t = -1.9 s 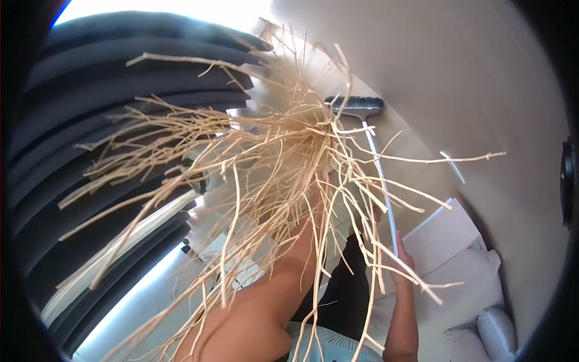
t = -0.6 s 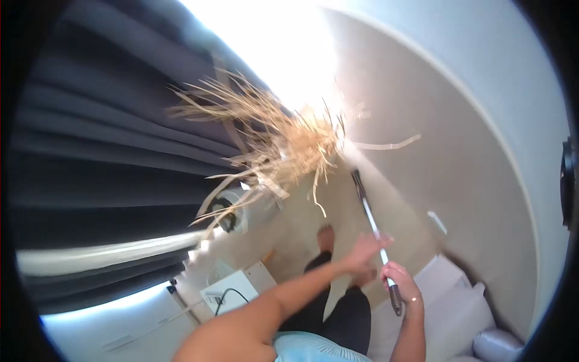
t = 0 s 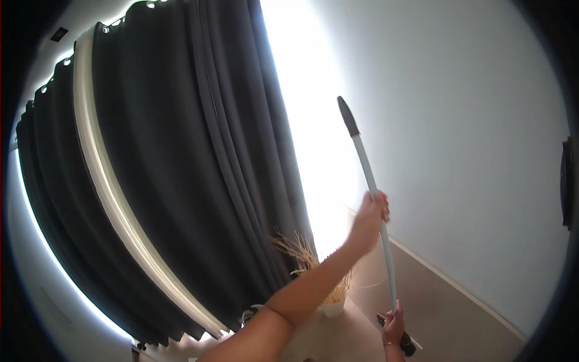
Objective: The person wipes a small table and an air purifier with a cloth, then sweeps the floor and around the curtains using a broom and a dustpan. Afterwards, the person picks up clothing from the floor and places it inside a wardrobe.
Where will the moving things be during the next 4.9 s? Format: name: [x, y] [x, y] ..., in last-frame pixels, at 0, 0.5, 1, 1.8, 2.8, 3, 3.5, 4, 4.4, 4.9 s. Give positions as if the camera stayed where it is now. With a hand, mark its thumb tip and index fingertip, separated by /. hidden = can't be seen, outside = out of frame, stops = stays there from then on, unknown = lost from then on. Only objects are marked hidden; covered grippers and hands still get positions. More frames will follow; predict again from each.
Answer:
broom with black bristles: [388, 258] [316, 121] [301, 74] [294, 68] [286, 66] [288, 68] [311, 83] [391, 273] [401, 331] [392, 338]
dark gray curtain panel: [249, 154] [249, 154] [256, 146] [258, 140] [269, 134] [280, 127] [277, 145] [287, 221] stops
left hand: [378, 191]/[386, 198] [303, 154]/[298, 148] [292, 193]/[294, 189] [291, 185]/[289, 181] [283, 185]/[282, 183] [287, 181]/[287, 181] [275, 182]/[278, 183] [215, 221]/[224, 219] [264, 241]/[268, 243] [282, 221]/[280, 224]
right hand: [387, 310]/[399, 296] [320, 137]/[321, 110] [302, 77]/[303, 61] [296, 77]/[295, 62] [289, 78]/[288, 60] [292, 79]/[292, 61] [306, 91]/[307, 73] [408, 263]/[408, 269] [413, 322]/[409, 325] [411, 325]/[404, 333]

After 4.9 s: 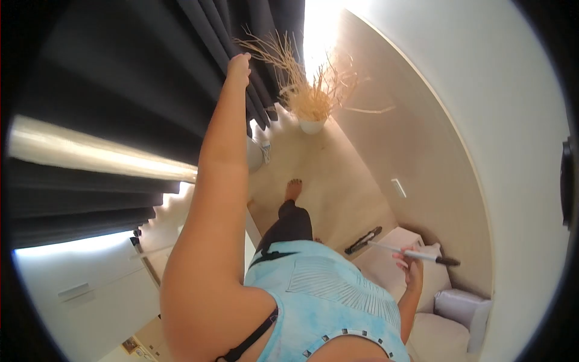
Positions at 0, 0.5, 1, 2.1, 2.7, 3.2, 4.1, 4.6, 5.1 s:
broom with black bristles: [394, 249] [383, 216] [376, 210] [364, 212] [311, 194] [305, 272] [318, 288] [306, 300] [306, 274]
left hand: [250, 51]/[247, 53] [243, 29]/[244, 29] [244, 49]/[245, 49] [226, 197]/[223, 195] [249, 271]/[248, 268] [225, 276]/[226, 272] [225, 293]/[226, 290] [212, 298]/[213, 296] [194, 266]/[190, 261]
right hand: [415, 244]/[406, 247] [401, 208]/[393, 211] [390, 198]/[384, 201] [368, 240]/[371, 232] [315, 217]/[318, 213] [319, 305]/[320, 294] [304, 319]/[311, 312] [288, 325]/[296, 321] [288, 296]/[295, 292]

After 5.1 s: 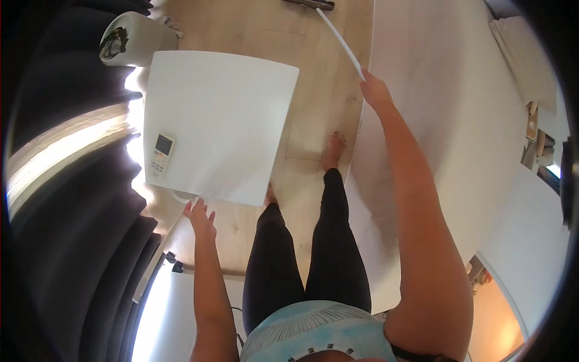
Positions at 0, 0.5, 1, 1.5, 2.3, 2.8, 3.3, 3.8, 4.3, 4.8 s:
broom with black bristles: [348, 50] [390, 156] stops
small white-topped table: [217, 127] [217, 127] [217, 127] [220, 124] [216, 124] [222, 125] [224, 128] [216, 122] [218, 119] [247, 55]
left hand: [199, 197]/[192, 198] [202, 194]/[195, 189] [185, 196]/[180, 195] [138, 159]/[138, 156] [145, 161]/[153, 159] [145, 162]/[154, 160] [144, 162]/[152, 160] [143, 162]/[151, 158] [141, 155]/[150, 151] [156, 80]/[173, 83]
right hand: [364, 85]/[365, 72] [440, 199]/[426, 182] [438, 181]/[436, 159] [341, 174]/[345, 164] [280, 63]/[283, 58] [334, 74]/[345, 64] [145, 99]/[136, 82] [280, 35]/[289, 34] [270, 137]/[280, 131] [310, 70]/[321, 68]

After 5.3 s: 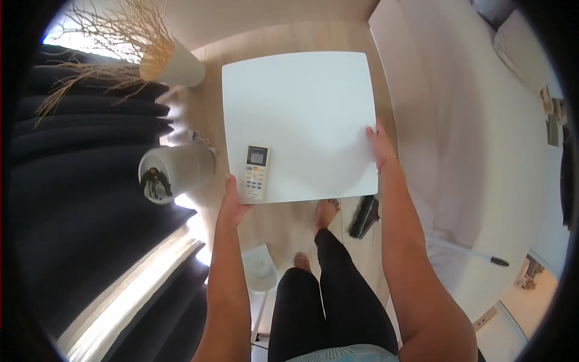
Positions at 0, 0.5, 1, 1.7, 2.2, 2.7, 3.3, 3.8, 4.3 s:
small white-topped table: [300, 127] [310, 72] [311, 31] [313, 15] [315, 20] [315, 20] [319, 14] stops
white remote control: [256, 172] [256, 172] [256, 172] [256, 172] [256, 172] [256, 172] [272, 37] [281, 25] [314, 3]
left hand: [228, 172]/[247, 171] [238, 105]/[252, 110] [249, 56]/[257, 63] [250, 29]/[266, 38] [249, 30]/[265, 36] [251, 30]/[261, 46] [286, 36]/[262, 19] [293, 29]/[275, 16] [322, 13]/outside
right hand: [368, 123]/[373, 114] [378, 118]/[381, 120] [379, 68]/[382, 74] [375, 39]/[378, 45] [374, 40]/[377, 45] [359, 35]/[369, 26] [420, 67]/[425, 73] [347, 51]/[348, 52] [373, 72]/[375, 70]

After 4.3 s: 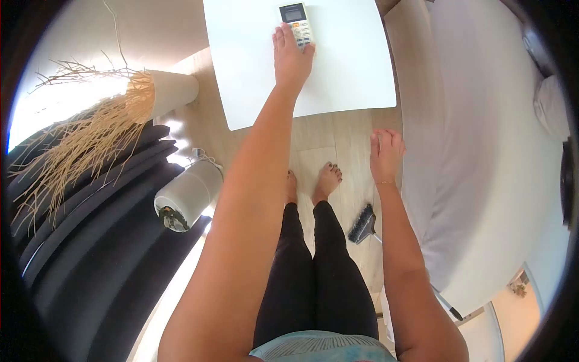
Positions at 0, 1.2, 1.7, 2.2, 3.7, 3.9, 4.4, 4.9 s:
white remote control: [297, 27] hidden hidden [318, 26] stops
white cylindrical air purifier: [188, 195] [188, 195] [188, 195] [188, 195] [190, 206] [195, 205] [200, 205] [195, 150]
green and yellow patterned cloth: [173, 218] [173, 218] [173, 218] [172, 218] [170, 233] [173, 234] [181, 235] [170, 177]
left hand: [309, 44]/[278, 23] [243, 216]/[245, 213] [200, 253]/[200, 250] [172, 221]/[162, 221] [176, 231]/[181, 225] [180, 236]/[186, 229] [185, 234]/[190, 228] [172, 180]/[171, 173]
right hand: [375, 134]/[378, 130] [396, 276]/[413, 257] [349, 259]/[351, 249] [236, 236]/[239, 227] [205, 159]/[208, 154] [206, 162]/[213, 158] [217, 165]/[222, 163] [229, 109]/[228, 108]

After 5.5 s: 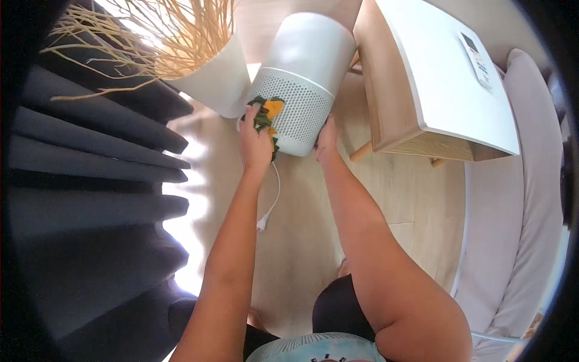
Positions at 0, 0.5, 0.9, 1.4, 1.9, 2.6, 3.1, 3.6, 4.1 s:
white cylindrical air purifier: [299, 83] [274, 86] [274, 85] [272, 88] [249, 76] [286, 131] [290, 124] [364, 183] [295, 135]
green and yellow patterned cloth: [266, 118] [249, 108] [249, 109] [252, 115] [260, 150] [239, 157] [232, 162] [251, 61] [258, 32]
left hand: [263, 126]/[253, 106] [259, 110]/[241, 99] [260, 114]/[242, 104] [264, 123]/[246, 112] [266, 153]/[250, 148] [254, 159]/[236, 158] [256, 147]/[246, 143] [254, 67]/[252, 66] [267, 33]/[267, 33]
right hand: [330, 109]/[317, 112] [308, 68]/[325, 72] [278, 21]/[297, 22] [281, 20]/[295, 25] [248, 14]/[260, 3] [355, 127]/[353, 110] [303, 170]/[299, 146] [254, 311]/[245, 305] [254, 254]/[252, 226]

